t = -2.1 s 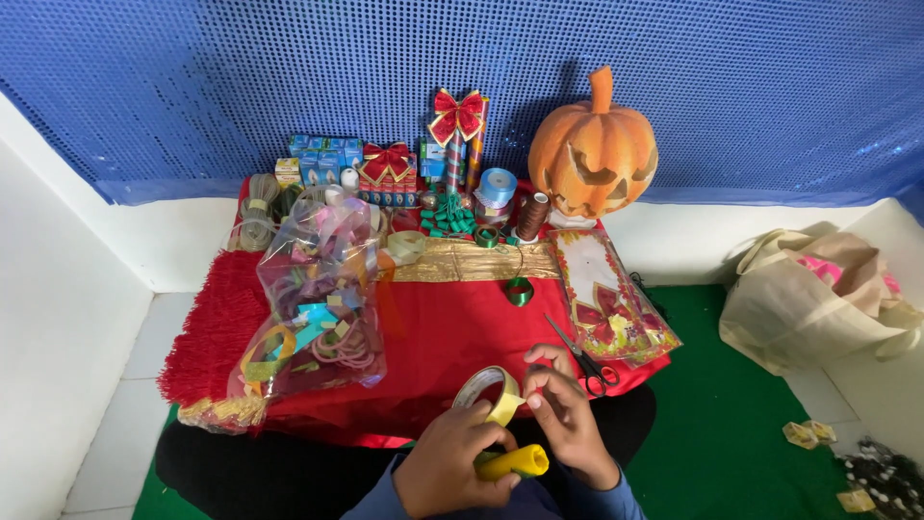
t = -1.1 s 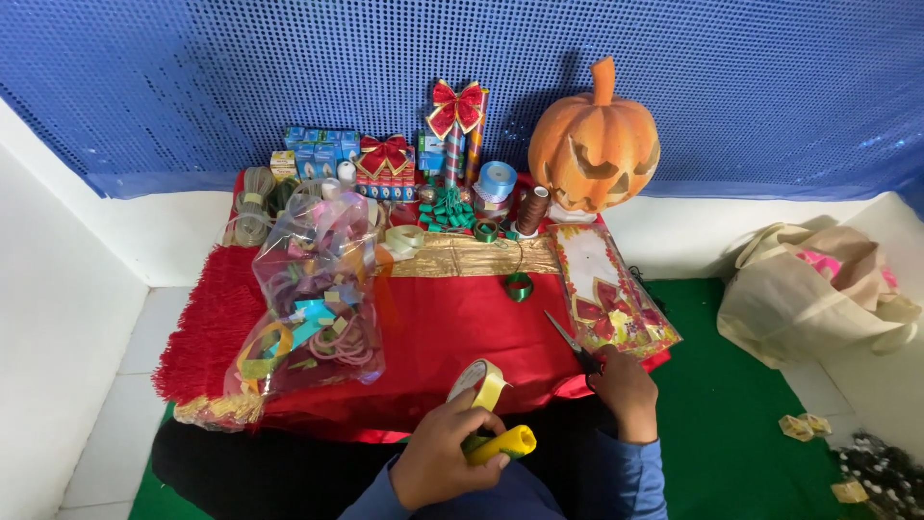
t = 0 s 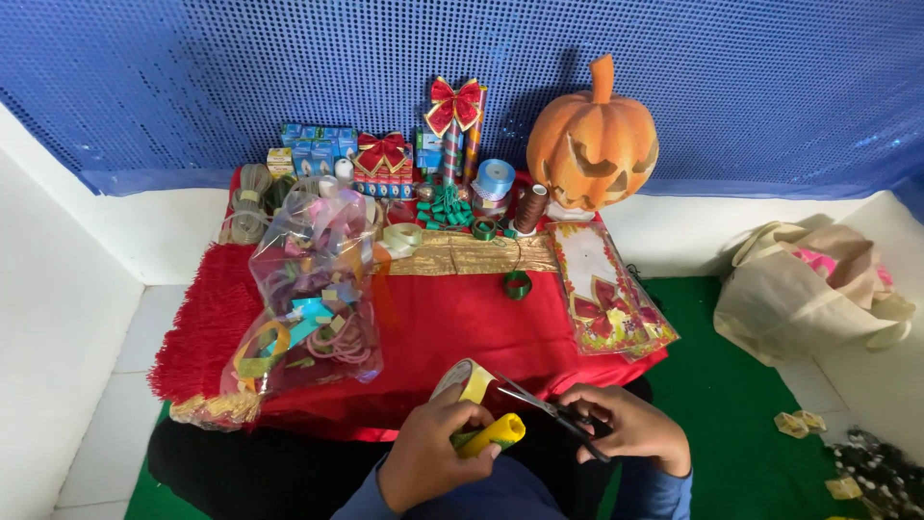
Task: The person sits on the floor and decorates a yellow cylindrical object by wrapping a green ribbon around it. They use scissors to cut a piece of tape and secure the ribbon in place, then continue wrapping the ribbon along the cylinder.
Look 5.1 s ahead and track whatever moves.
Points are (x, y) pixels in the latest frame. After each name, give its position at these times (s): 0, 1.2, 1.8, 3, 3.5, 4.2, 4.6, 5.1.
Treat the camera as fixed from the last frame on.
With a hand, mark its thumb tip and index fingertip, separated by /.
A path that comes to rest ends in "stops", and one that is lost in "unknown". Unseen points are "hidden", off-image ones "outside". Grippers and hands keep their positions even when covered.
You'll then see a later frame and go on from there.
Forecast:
black-handled scissors: (556, 412) (547, 418) (548, 416) (548, 418) (550, 420) (550, 420) (546, 417) (533, 355)
small piece of tape: hidden hidden hidden hidden (506, 382) (505, 380) (502, 381) (508, 314)
right hand: (574, 459)/(559, 410) (551, 442)/(525, 421) (555, 446)/(527, 419) (553, 441)/(529, 423) (559, 452)/(532, 430) (554, 442)/(534, 430) (551, 437)/(533, 429) (539, 386)/(532, 365)

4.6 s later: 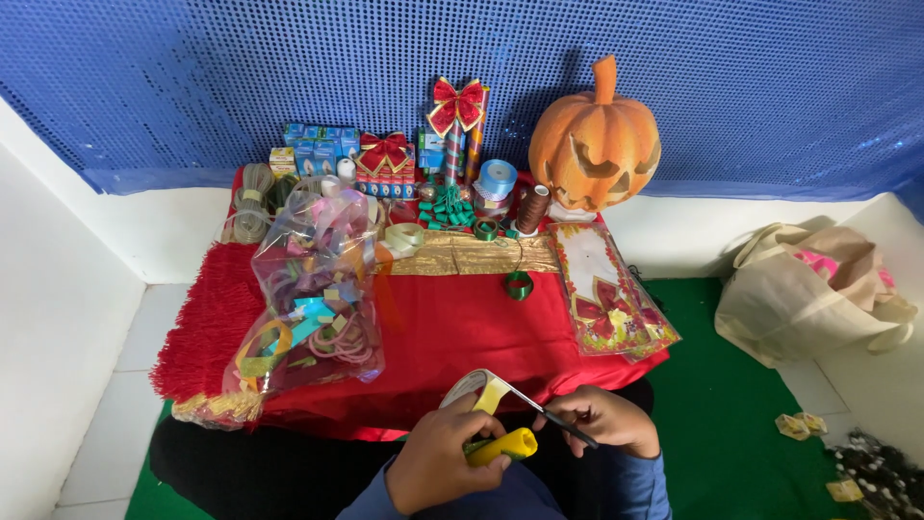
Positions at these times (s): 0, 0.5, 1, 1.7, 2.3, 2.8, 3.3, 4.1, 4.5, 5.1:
yellow cylinder: (491, 452) (490, 452) (466, 426) (447, 436) (447, 437) (448, 433) (446, 427) stops
roll of tape: (471, 399) (469, 400) (444, 384) (433, 379) stops
black-handled scissors: (550, 415) (540, 352) (539, 351) (499, 350) stops
small piece of tape: (504, 380) (510, 314) (503, 330) (500, 331) (502, 329) (505, 322) (485, 389) (471, 391) stops
left hand: (506, 464)/(497, 441) (505, 464)/(497, 441) (477, 426)/(471, 410) (460, 406)/(457, 399) (462, 404)/(457, 397) (463, 402)/(456, 395) stops
right hand: (553, 436)/(535, 428) (541, 385)/(534, 365) (549, 365)/(553, 341) (510, 329)/(511, 331) (513, 326)/(513, 328) (514, 320)/(512, 325) (495, 387)/(494, 392) (481, 390)/(483, 397) stops

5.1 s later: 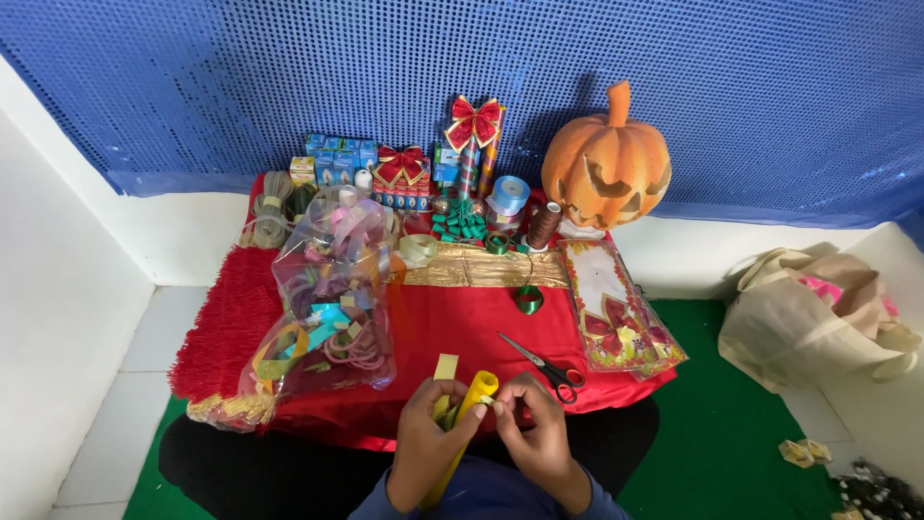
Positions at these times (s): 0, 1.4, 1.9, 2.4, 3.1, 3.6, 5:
left hand: (481, 408)/(467, 402) (479, 409)/(467, 404) (482, 410)/(469, 403) (488, 415)/(475, 408) (489, 420)/(478, 410) (497, 420)/(481, 413) (490, 416)/(479, 411)
right hand: (497, 401)/(500, 407) (491, 401)/(498, 403) (493, 403)/(496, 380) (495, 409)/(494, 394) (500, 407)/(502, 397) (500, 408)/(506, 404) (508, 406)/(497, 395)

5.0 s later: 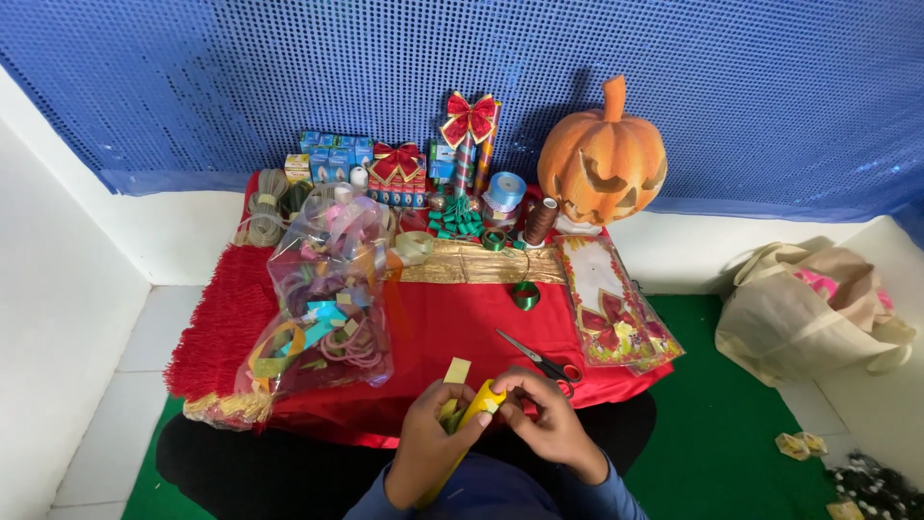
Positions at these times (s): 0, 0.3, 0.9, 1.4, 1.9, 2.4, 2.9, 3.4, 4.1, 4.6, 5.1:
yellow cylinder: (465, 429) (468, 427) (467, 426) (464, 423) (467, 420) (484, 407) (521, 387) (535, 386) (527, 388) (525, 377) (512, 378)
roll of tape: (452, 397) (454, 399) (452, 397) (434, 378) (433, 379) (440, 377) (449, 371) (436, 323) stops
green glitter ribbon: hidden hidden hidden (462, 385) (460, 384) (471, 377) (489, 385) (496, 376) (507, 370) (504, 369) (504, 387)
small piece of tape: (491, 407) (485, 402) (475, 392) (467, 384) (463, 381) hidden hidden hidden hidden hidden hidden
left hand: (486, 412)/(476, 406) (493, 415)/(477, 409) (488, 413)/(476, 405) (458, 392)/(452, 381) (456, 389)/(455, 380) (456, 387)/(461, 371) (462, 382)/(466, 344) (442, 355)/(463, 311) (491, 360)/(506, 349) (502, 384)/(494, 384) (505, 395)/(505, 394)
right hand: (504, 402)/(493, 391) (494, 404)/(498, 395) (492, 403)/(498, 387) (464, 438)/(471, 396) (462, 431)/(463, 394) (474, 418)/(475, 382) (512, 396)/(520, 366) (526, 396)/(534, 363) (520, 400)/(521, 364) (515, 386)/(530, 346) (504, 386)/(519, 364)

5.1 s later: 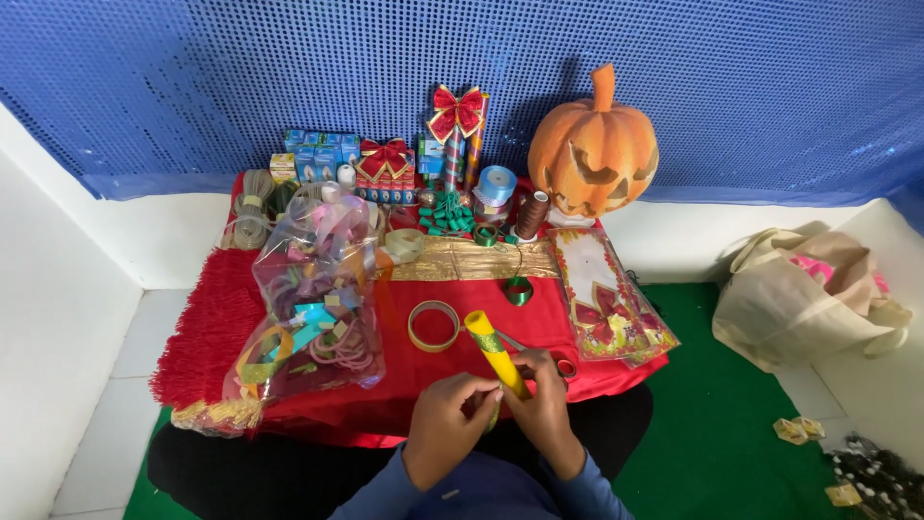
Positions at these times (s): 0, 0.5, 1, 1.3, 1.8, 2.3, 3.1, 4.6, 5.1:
yellow cylinder: (507, 374) (511, 383) (510, 383) (500, 383) (479, 379) (453, 376) (449, 380) (471, 404) (478, 398)
green glitter ribbon: (498, 384) (520, 396) (534, 407) (524, 405) (518, 388) (506, 381) (472, 383) (475, 394) (481, 387)
left hand: (499, 393)/(499, 392) (475, 379)/(482, 369) (515, 422)/(504, 399) (506, 415)/(505, 399) (475, 401)/(495, 378) (442, 383)/(468, 404) (439, 373)/(459, 413) (459, 390)/(473, 439) (468, 387)/(505, 429)
right hand: (499, 383)/(514, 360) (512, 382)/(517, 366) (522, 382)/(515, 369) (514, 382)/(507, 371) (521, 375)/(515, 380) (529, 369)/(523, 385) (509, 433)/(488, 396) (479, 403)/(471, 388) (485, 397)/(476, 391)

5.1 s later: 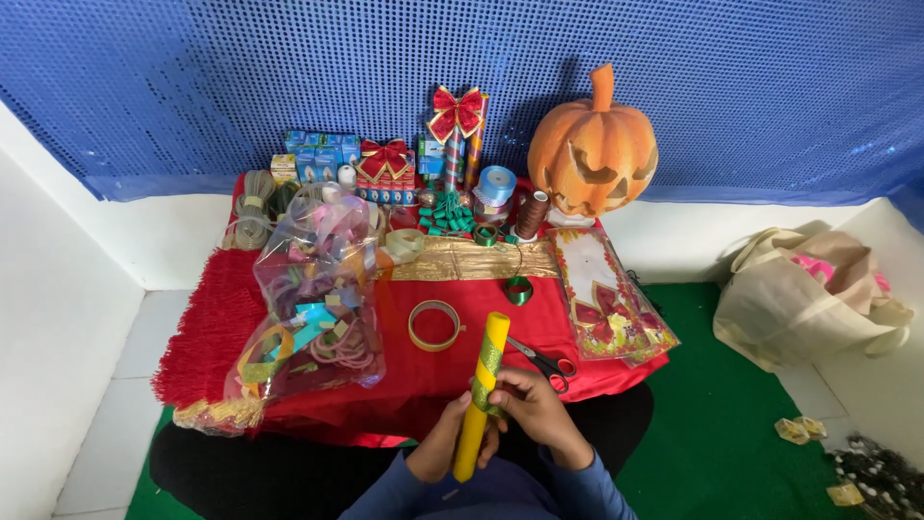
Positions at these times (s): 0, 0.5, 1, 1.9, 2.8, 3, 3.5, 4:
yellow cylinder: (479, 397) (487, 367) (480, 378) (475, 376) (472, 389) (475, 390) (479, 388) (488, 389)
left hand: (468, 386)/(506, 429) (483, 394)/(482, 402) (470, 387)/(490, 411) (465, 381)/(477, 410) (462, 388)/(466, 434) (463, 388)/(472, 434) (462, 382)/(480, 431) (475, 388)/(487, 429)
right hand: (486, 396)/(477, 390) (493, 376)/(488, 368) (489, 382)/(479, 368) (481, 388)/(473, 375) (484, 383)/(477, 370) (483, 383)/(479, 381) (492, 373)/(484, 368) (489, 371)/(492, 359)

